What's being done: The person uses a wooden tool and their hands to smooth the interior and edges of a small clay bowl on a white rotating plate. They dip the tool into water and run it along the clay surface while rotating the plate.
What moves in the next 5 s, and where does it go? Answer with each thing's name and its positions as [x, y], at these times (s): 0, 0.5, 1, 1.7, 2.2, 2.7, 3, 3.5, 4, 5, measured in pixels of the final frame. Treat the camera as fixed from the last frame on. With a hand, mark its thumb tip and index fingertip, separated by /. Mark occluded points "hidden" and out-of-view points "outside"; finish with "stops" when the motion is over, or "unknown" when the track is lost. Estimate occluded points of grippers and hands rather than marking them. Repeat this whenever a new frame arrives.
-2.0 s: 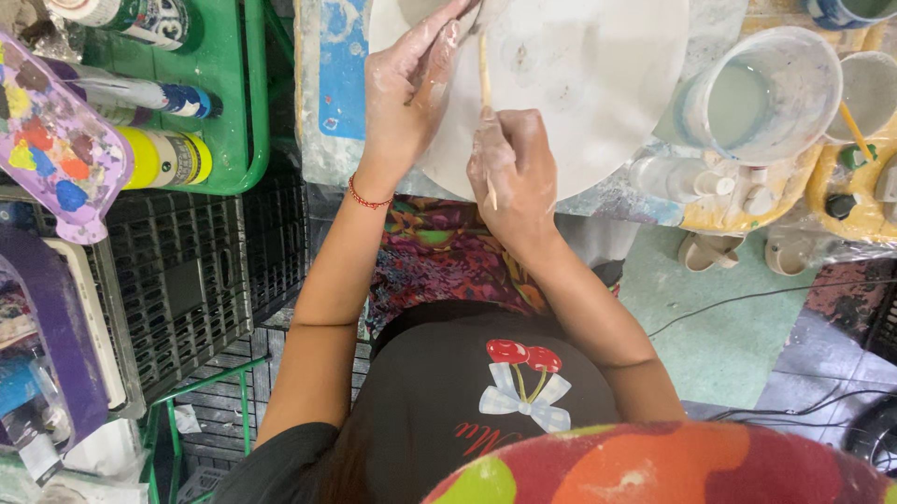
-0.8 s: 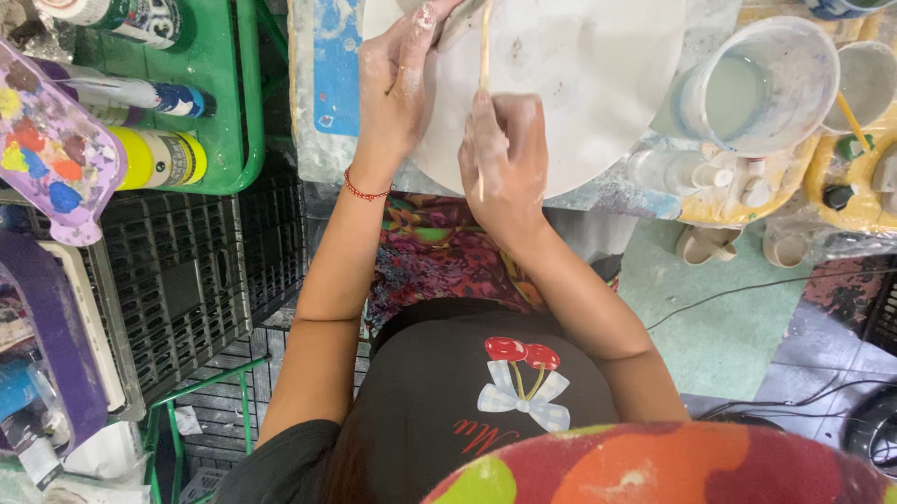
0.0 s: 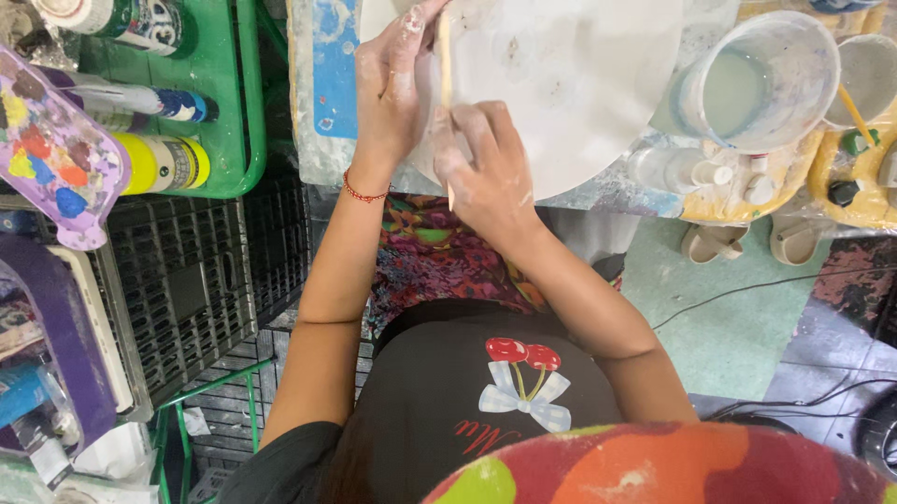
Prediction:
wooden modeling tool: [447, 109] [471, 100] [469, 112] [473, 107] [488, 94] [548, 129] [587, 133] [567, 186] [553, 158] [539, 167]
small gray clay bowl: [443, 14] [454, 18] [451, 21] [450, 19] [452, 19] [432, 34] [442, 87] [497, 134] [510, 135] [505, 135]
round white rotating plate: [521, 59] [521, 59] [521, 59] [521, 59] [521, 59] [517, 62] [514, 78] stops
left hand: [409, 19]/outside [407, 22]/outside [407, 21]/[442, 1] [417, 26]/[444, 2] [422, 33]/outside [403, 95]/[390, 32] [332, 103]/[332, 53] [449, 50]/[521, 90] [454, 70]/[540, 85] [460, 61]/[536, 86]
right hand: [448, 152]/[450, 139] [457, 149]/[463, 138] [462, 141]/[460, 102] [460, 130]/[464, 107] [487, 106]/[494, 101] [562, 124]/[567, 123] [605, 148]/[612, 142] [572, 204]/[587, 204] [554, 175]/[565, 172] [552, 194]/[542, 179]

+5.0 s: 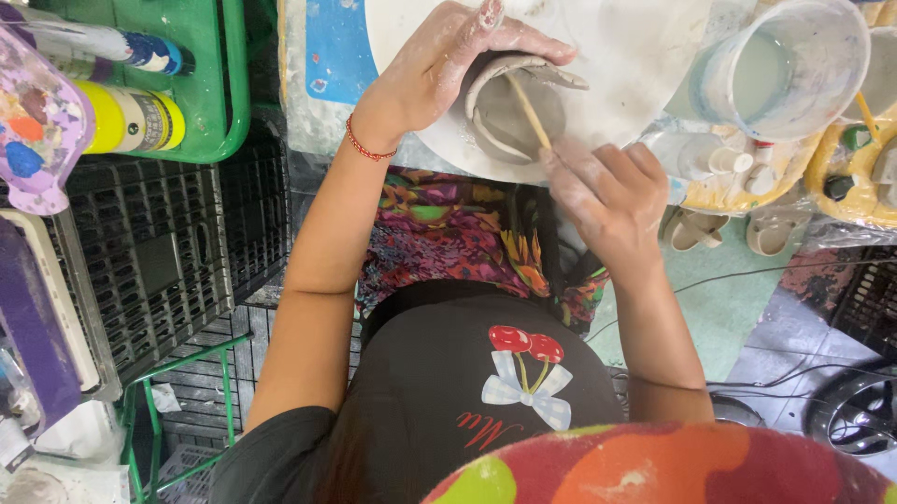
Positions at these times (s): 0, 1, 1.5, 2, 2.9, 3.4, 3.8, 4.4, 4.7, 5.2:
wooden modeling tool: [548, 146] [574, 152] [564, 136] [587, 152] [543, 193] [552, 160] [547, 132] [550, 156] [574, 150] [555, 144]
small gray clay bowl: [517, 108] [516, 106] [516, 106] [520, 105] [515, 111] [521, 109] [515, 108] [532, 108] stops
left hand: [481, 16]/[556, 54] [480, 27]/[556, 9] [472, 21]/[531, 17] [487, 15]/[538, 19] unknown
right hand: [558, 175]/[552, 159] [571, 158]/[593, 159] [565, 135]/[585, 139] [589, 142]/[607, 146] [554, 199]/[572, 201] [550, 180]/[556, 163] [552, 147]/[554, 134] [548, 150]/[568, 161] [575, 135]/[589, 147] [555, 133]/[570, 142]

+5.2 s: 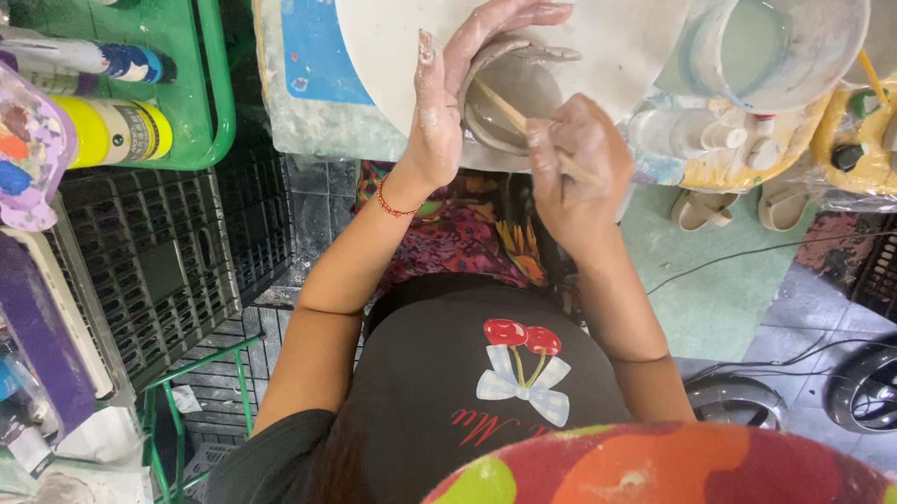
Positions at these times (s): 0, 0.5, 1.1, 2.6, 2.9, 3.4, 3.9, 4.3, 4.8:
wooden modeling tool: [534, 133] [534, 143] [544, 137] [548, 164] [591, 138] [539, 144] [530, 147] [559, 135] [591, 109]
left hand: [419, 46]/[528, 14] [412, 47]/[528, 14] [418, 48]/[537, 12] [417, 50]/[543, 23] [422, 41]/[528, 13] [437, 51]/[541, 25] [438, 49]/[541, 27] [438, 52]/[538, 31] [441, 54]/[547, 36]
right hand: [533, 121]/[548, 130] [543, 128]/[557, 144] [558, 113]/[573, 139] [556, 137]/[579, 159] [592, 146]/[615, 147] [542, 145]/[555, 158] [544, 131]/[555, 152] [570, 103]/[579, 134] [601, 74]/[599, 114]

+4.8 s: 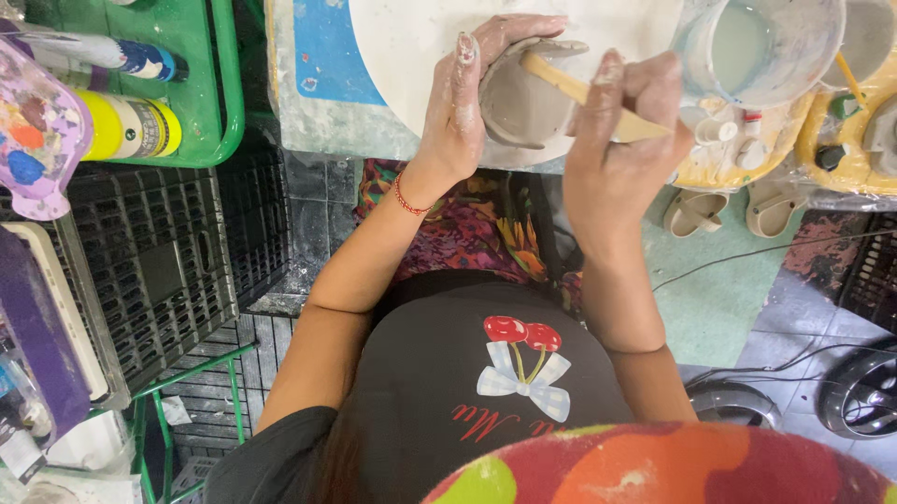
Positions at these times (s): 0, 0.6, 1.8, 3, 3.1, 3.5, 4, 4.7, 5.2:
wooden modeling tool: [596, 101] [618, 85] [612, 58] [493, 165] [500, 155] [495, 111] [489, 74] [464, 74] [466, 22]
small gray clay bowl: [527, 94] [520, 96] [520, 96] [474, 78] [464, 77] [454, 78] [444, 80] stops
round white rotating plate: [517, 35] [517, 35] [517, 35] [513, 17] [514, 19] [510, 30] stops
left hand: [453, 43]/[553, 31] [452, 42]/[545, 37] [460, 42]/[546, 39] [380, 82]/[440, 15] [359, 61]/[437, 7] [367, 33]/[449, 15] [347, 30]/outside [340, 27]/outside [333, 30]/outside
right hand: [605, 66]/[603, 106] [621, 32]/[622, 79] outside/[636, 45] [484, 186]/[512, 170] [501, 166]/[524, 158] [508, 129]/[512, 108] [500, 86]/[500, 73] [491, 85]/[475, 72] [486, 43]/[476, 26]

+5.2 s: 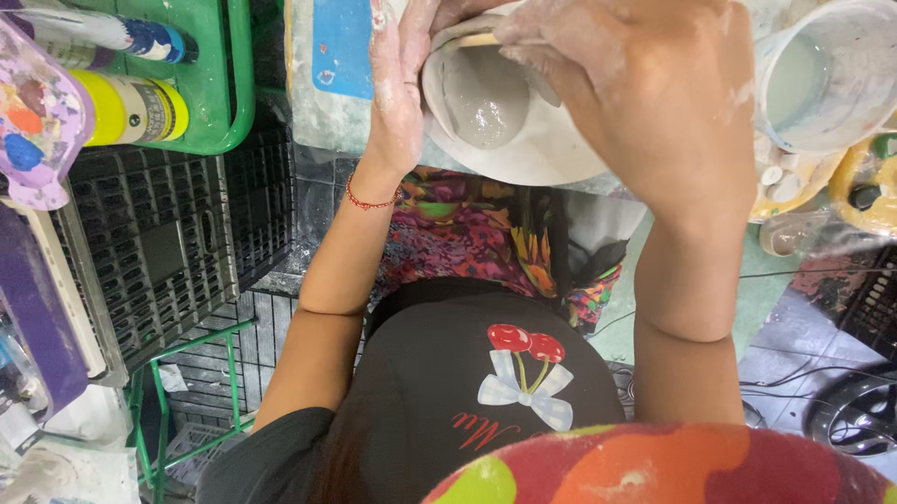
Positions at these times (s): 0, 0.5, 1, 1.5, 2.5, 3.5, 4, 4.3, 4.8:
wooden modeling tool: [526, 38] [515, 45] [515, 60] [508, 66] [530, 52] [542, 59] [544, 81] [529, 53] [548, 59]
left hand: [370, 24]/outside [372, 20]/outside [370, 18]/outside [364, 14]/outside [369, 22]/outside [373, 26]/outside [384, 45]/outside [379, 43]/outside [406, 58]/outside
right hand: [544, 61]/[537, 43] [540, 70]/[522, 55] [543, 81]/[513, 71] [535, 93]/[526, 82] [557, 85]/[556, 65] [559, 95]/[560, 80] [560, 102]/[563, 86] [559, 96]/[559, 81] [584, 87]/[586, 65]

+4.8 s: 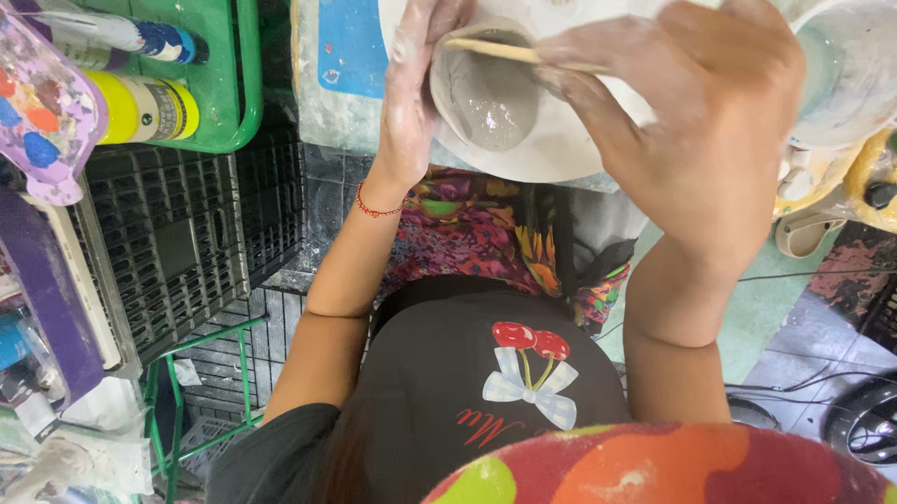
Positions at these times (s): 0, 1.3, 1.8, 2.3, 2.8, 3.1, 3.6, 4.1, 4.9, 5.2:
wooden modeling tool: [540, 57] [522, 159] [513, 158] [501, 146] [544, 177] [686, 128] [646, 81] [592, 105] stops
small gray clay bowl: [485, 85] [509, 81] [511, 75] [506, 77] [508, 75] [540, 93] [598, 100] [512, 92] [580, 70] [580, 70]
round white rotating plate: [563, 43] [563, 43] [563, 43] [563, 43] [563, 43] [567, 37] [562, 42] [572, 36] [672, 18] [672, 18]
left hand: [405, 60]/outside [452, 110]/[463, 2] [447, 104]/outside [444, 100]/outside [450, 98]/outside [457, 114]/[469, 23] [497, 110]/[521, 29] [395, 40]/outside [427, 120]/[409, 23] [598, 185]/[639, 148]
right hand: [576, 85]/[577, 63] [525, 171]/[554, 169] [514, 171]/[535, 165] [501, 164]/[533, 159] [546, 191]/[557, 192] [670, 176]/[690, 165] [638, 119]/[661, 76] [599, 175]/[614, 143] [532, 196]/[537, 158] [565, 194]/[601, 152]

